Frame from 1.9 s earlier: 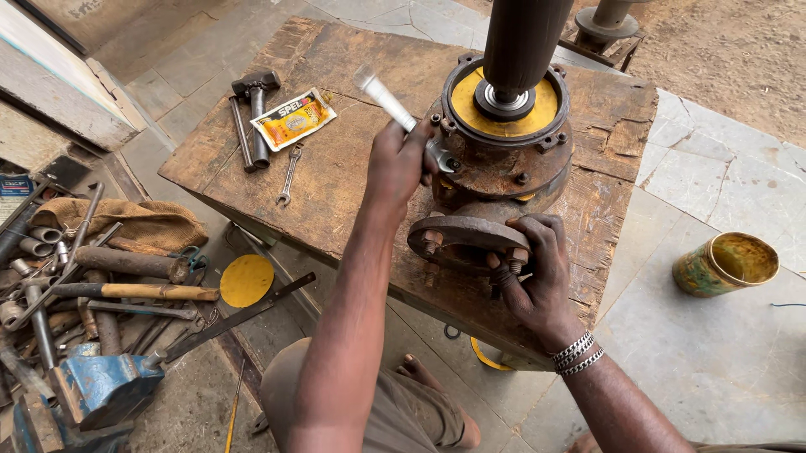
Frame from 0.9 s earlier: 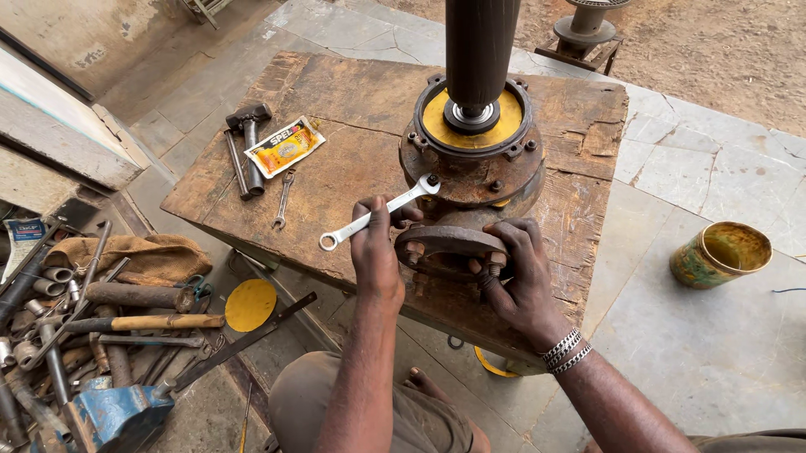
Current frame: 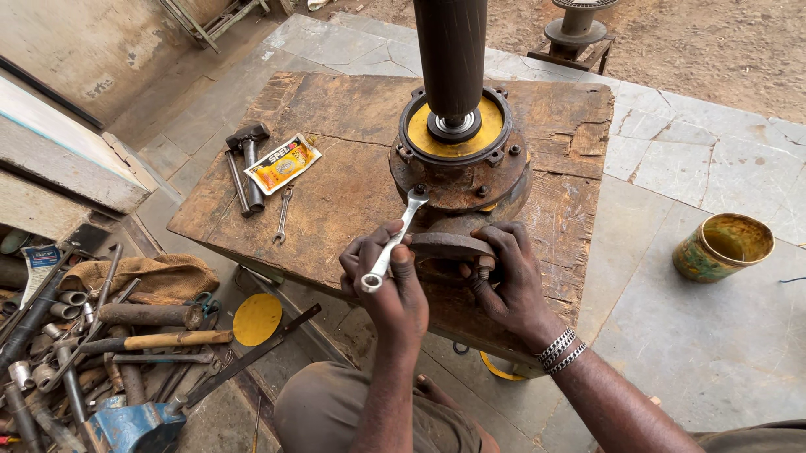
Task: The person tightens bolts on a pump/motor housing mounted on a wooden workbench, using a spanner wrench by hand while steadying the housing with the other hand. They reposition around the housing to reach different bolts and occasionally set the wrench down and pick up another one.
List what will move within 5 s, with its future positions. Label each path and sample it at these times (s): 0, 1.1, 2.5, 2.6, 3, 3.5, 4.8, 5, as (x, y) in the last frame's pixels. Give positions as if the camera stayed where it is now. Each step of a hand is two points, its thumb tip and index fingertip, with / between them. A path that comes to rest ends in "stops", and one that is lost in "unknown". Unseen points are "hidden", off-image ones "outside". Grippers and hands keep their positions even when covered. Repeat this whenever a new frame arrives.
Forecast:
large silver combination wrench: (394, 239) (377, 164) (412, 232) (413, 231) (420, 235) (390, 236) (399, 232) (404, 232)
left hand: (402, 245)/(402, 231) (369, 153)/(385, 158) (428, 232)/(413, 232) (430, 231)/(414, 233) (435, 237)/(422, 237) (394, 239)/(385, 239) (409, 229)/(397, 228) (420, 229)/(408, 229)

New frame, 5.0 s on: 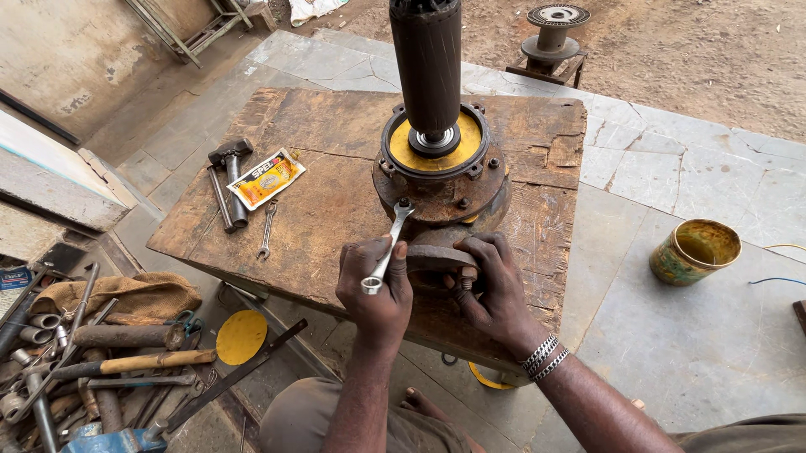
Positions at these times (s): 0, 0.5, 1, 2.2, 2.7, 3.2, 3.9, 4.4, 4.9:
large silver combination wrench: (388, 245) (345, 214) (338, 188) (401, 251) (404, 251) (399, 253) (379, 242) (385, 249) (358, 234)
left hand: (403, 241)/(391, 242) (345, 207)/(347, 210) (328, 180)/(336, 186) (416, 253)/(409, 235) (421, 256)/(409, 238) (415, 251)/(406, 237) (374, 246)/(373, 240) (388, 263)/(382, 269) (302, 222)/(296, 220)

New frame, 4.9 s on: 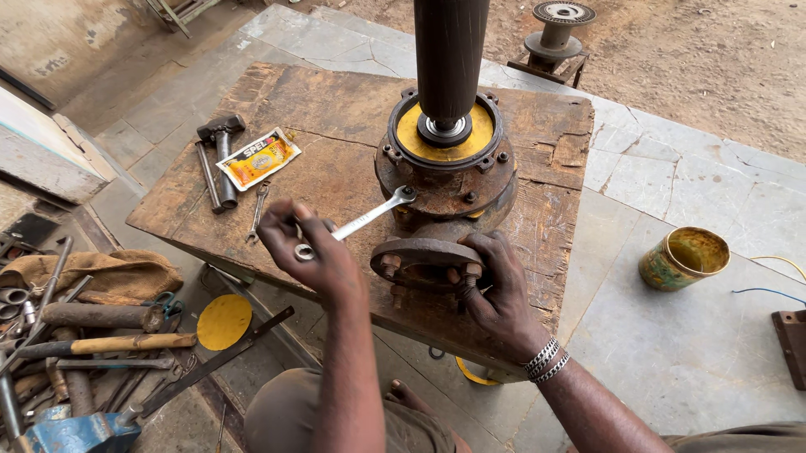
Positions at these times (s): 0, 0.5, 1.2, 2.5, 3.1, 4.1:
large silver combination wrench: (356, 223) (351, 214) (351, 205) (357, 168) (318, 183) (329, 229)
left hand: (298, 207)/(292, 204) (297, 200)/(301, 188) (314, 182)/(241, 184) (286, 126)/(307, 128) (206, 170)/(240, 180) (346, 218)/(337, 216)
right hand: (456, 267)/(464, 242) (448, 272)/(455, 238) (364, 246)/(378, 246) (352, 257)/(371, 253) (355, 259)/(370, 252) (358, 254)/(365, 236)

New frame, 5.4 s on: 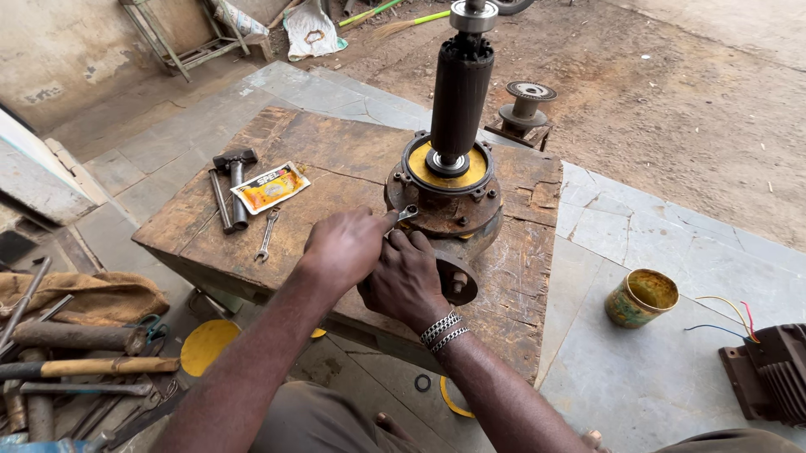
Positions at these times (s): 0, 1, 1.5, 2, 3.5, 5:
large silver combination wrench: (371, 229) (363, 215) (361, 206) (362, 196) (370, 233) (352, 226)
left hand: (366, 247)/(388, 214) (354, 182)/(345, 192) (338, 174)/(336, 185) (350, 170)/(349, 170) (363, 240)/(380, 222) (306, 180)/(309, 201)
right hand: (363, 274)/(376, 265) (370, 257)/(385, 266) (374, 261)/(384, 270) (370, 261)/(378, 262) (366, 265)/(375, 251) (361, 256)/(374, 258)

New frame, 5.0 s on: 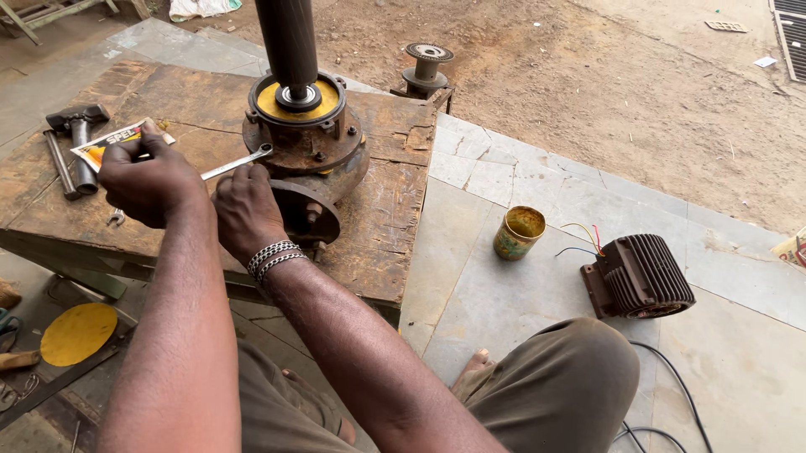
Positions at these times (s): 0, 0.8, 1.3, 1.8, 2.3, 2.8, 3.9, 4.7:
large silver combination wrench: (212, 174) (207, 169) (201, 162) (218, 173) (285, 163) (410, 155) (386, 149) (392, 153)
left hand: (144, 124)/(152, 147) (129, 118)/(138, 138) (129, 104)/(126, 124) (212, 168)/(214, 181) (294, 209)/(278, 189) (329, 229)/(308, 179) (346, 216)/(312, 184) (336, 193)/(301, 170)
right hand: (222, 204)/(238, 205) (230, 206)/(244, 212) (227, 215)/(241, 222) (226, 221)/(233, 205) (278, 157)/(262, 167) (387, 145)/(406, 165) (362, 161)/(402, 155) (379, 151)/(412, 184)

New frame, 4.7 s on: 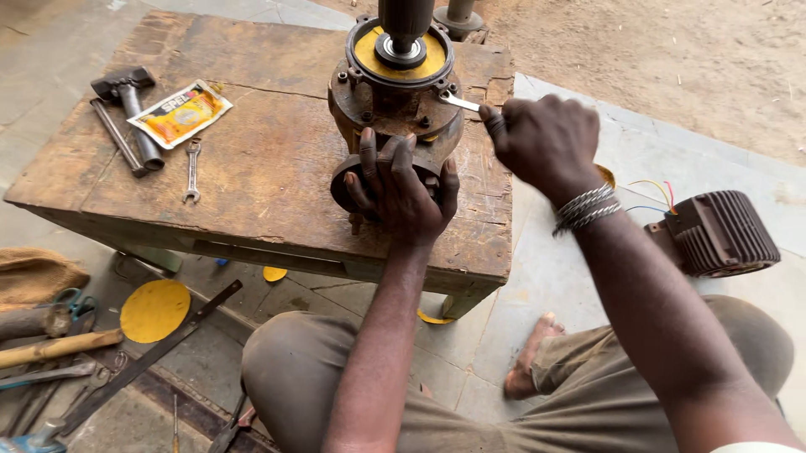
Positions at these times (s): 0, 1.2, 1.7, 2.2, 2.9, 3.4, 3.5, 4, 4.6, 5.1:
large silver combination wrench: (497, 113) (476, 88) (461, 111) (471, 90) (470, 69) (470, 73) (471, 72) (485, 88) (485, 73) (474, 79)
left hand: (444, 162)/(406, 137) (441, 138)/(430, 122) (414, 134)/(399, 128) (426, 145)/(403, 132) (446, 124)/(433, 115) (444, 116)/(436, 112) (444, 119)/(435, 108) (437, 116)/(432, 110) (442, 119)/(432, 114) (436, 118)/(422, 104)
right hand: (484, 111)/(518, 147) (461, 102)/(500, 99) (438, 111)/(484, 128) (446, 95)/(499, 93) (447, 83)/(491, 77) (446, 84)/(479, 84) (442, 84)/(470, 82) (471, 96)/(479, 105) (456, 74)/(498, 100) (447, 82)/(491, 87)

